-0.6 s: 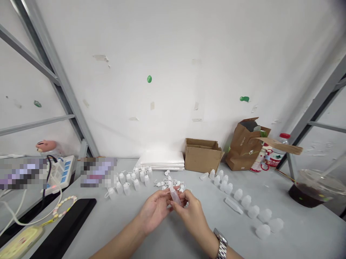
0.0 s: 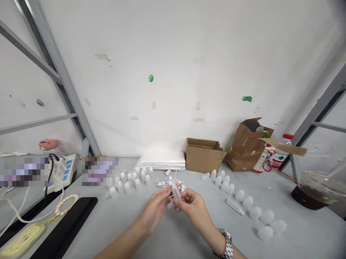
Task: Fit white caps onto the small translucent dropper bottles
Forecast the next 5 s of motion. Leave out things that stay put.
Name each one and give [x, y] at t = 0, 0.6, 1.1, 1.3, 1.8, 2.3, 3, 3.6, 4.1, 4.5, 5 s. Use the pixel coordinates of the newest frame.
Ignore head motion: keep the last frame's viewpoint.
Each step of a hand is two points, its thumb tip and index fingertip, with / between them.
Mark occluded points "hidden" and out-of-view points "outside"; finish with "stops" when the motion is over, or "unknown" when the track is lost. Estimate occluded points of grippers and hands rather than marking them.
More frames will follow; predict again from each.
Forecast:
small translucent dropper bottle: [176, 194] [176, 196] [176, 195] [177, 195] [177, 195] [173, 195] [172, 191] [173, 194] [171, 194] [170, 195] [183, 183]
left hand: [172, 190]/[180, 185] [173, 189]/[180, 183] [173, 191]/[179, 185] [172, 192]/[179, 185] [173, 189]/[178, 183] [168, 184]/[174, 183] [174, 190]/[177, 181] [169, 185]/[172, 186] [162, 179]/[165, 180] [165, 181]/[168, 183] [166, 182]/[166, 181]
right hand: [172, 198]/[178, 201] [174, 200]/[177, 204] [173, 199]/[178, 203] [174, 199]/[178, 204] [174, 200]/[178, 202] [173, 198]/[170, 201] [175, 194]/[170, 201] [173, 198]/[175, 197] [172, 200]/[173, 200] [170, 201]/[171, 202] [182, 186]/[182, 190]

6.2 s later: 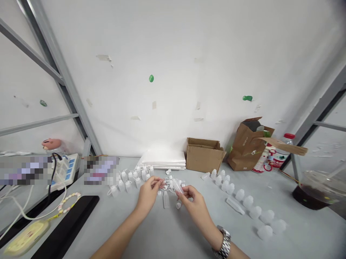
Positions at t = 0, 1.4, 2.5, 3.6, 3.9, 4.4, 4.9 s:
small translucent dropper bottle: [178, 188] [173, 193] [173, 195] [173, 197] [175, 198] [174, 192] [175, 193]
left hand: [162, 180]/[163, 182] [167, 181]/[168, 176] [170, 185]/[172, 176] [173, 188]/[174, 177] [179, 198]/[180, 185] [172, 188]/[178, 182] [171, 188]/[178, 181]
right hand: [177, 190]/[179, 194] [173, 199]/[174, 199] [172, 200]/[175, 200] [172, 201]/[175, 207] [170, 204]/[169, 201] [171, 198]/[171, 193] [173, 198]/[174, 198]

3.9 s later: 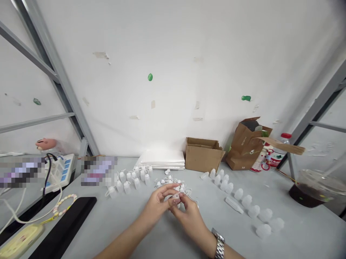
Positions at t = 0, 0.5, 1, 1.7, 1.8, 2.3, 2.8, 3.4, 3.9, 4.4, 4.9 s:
small translucent dropper bottle: [175, 199] [173, 192] [174, 193] [176, 194] [176, 195] [176, 193] [175, 192] [174, 191] [176, 191] [170, 188] [162, 183]
left hand: [179, 198]/[179, 185] [171, 189]/[178, 182] [171, 189]/[178, 181] [171, 189]/[177, 181] [171, 188]/[178, 182] [169, 189]/[178, 183] [169, 190]/[177, 185] [170, 187]/[177, 185] [168, 184]/[174, 185] [172, 186]/[175, 183] [162, 178]/[165, 176]
right hand: [170, 204]/[169, 201] [171, 199]/[170, 194] [173, 198]/[174, 198] [175, 199]/[177, 203] [176, 199]/[177, 203] [174, 198]/[177, 202] [172, 197]/[178, 201] [173, 197]/[174, 201] [181, 191]/[173, 197] [178, 189]/[171, 197] [180, 205]/[177, 207]

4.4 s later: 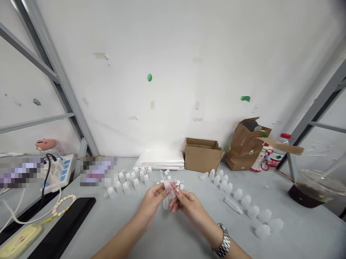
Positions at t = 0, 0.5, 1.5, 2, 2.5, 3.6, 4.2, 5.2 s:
small translucent dropper bottle: [169, 189] [160, 183] [176, 196] [177, 203] [178, 209] [175, 208] [176, 209] [176, 213]
white bottle cap: hidden [177, 205] [185, 195] [184, 203] [185, 209] [182, 206] [183, 208] [181, 212]
left hand: [170, 187]/[174, 183] [161, 178]/[163, 176] [179, 203]/[180, 193] [173, 206]/[182, 199] [174, 213]/[182, 205] [171, 211]/[177, 201] [172, 214]/[180, 204] [171, 219]/[182, 210]
right hand: [177, 189]/[170, 197] [179, 205]/[176, 207] [185, 195]/[185, 195] [186, 203]/[185, 205] [183, 200]/[184, 211] [182, 206]/[181, 210] [182, 202]/[183, 216] [182, 198]/[190, 224]

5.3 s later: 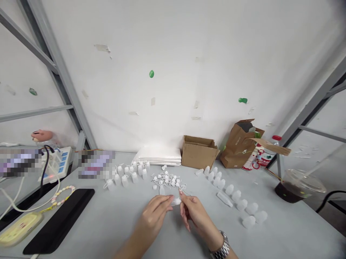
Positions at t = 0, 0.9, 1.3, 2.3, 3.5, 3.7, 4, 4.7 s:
right hand: [182, 189]/[183, 214] [188, 187]/[184, 198] [186, 187]/[183, 202] [187, 187]/[185, 199] [185, 190]/[183, 201] [185, 190]/[183, 202] [184, 191]/[183, 205] [183, 191]/[182, 205]

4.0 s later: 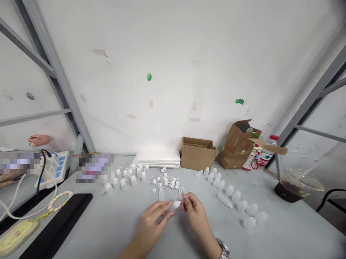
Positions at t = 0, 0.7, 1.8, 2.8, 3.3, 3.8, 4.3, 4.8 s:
small translucent dropper bottle: [172, 207] [172, 206] [111, 197] [117, 198] stops
small translucent dropper bottle: [161, 194] [161, 194] [161, 194] [161, 194] [162, 199] [163, 203] [169, 209] [172, 203]
white bottle cap: [176, 204] [177, 203] [115, 194] stops
thin white plastic cap tether: hidden hidden hidden hidden hidden [179, 195] [177, 201] [170, 193]
left hand: [171, 212]/[175, 203] [171, 211]/[174, 201] [121, 197]/[107, 196] [154, 221]/[153, 215] [169, 190]/[159, 193] [166, 200]/[167, 199] [168, 202]/[174, 197] [172, 200]/[173, 192]
right hand: [183, 193]/[183, 207] [182, 193]/[182, 208] [183, 192]/[180, 201] [196, 201]/[188, 197] [186, 200]/[179, 199] [182, 194]/[179, 196] [177, 199]/[178, 200] [173, 210]/[172, 202]

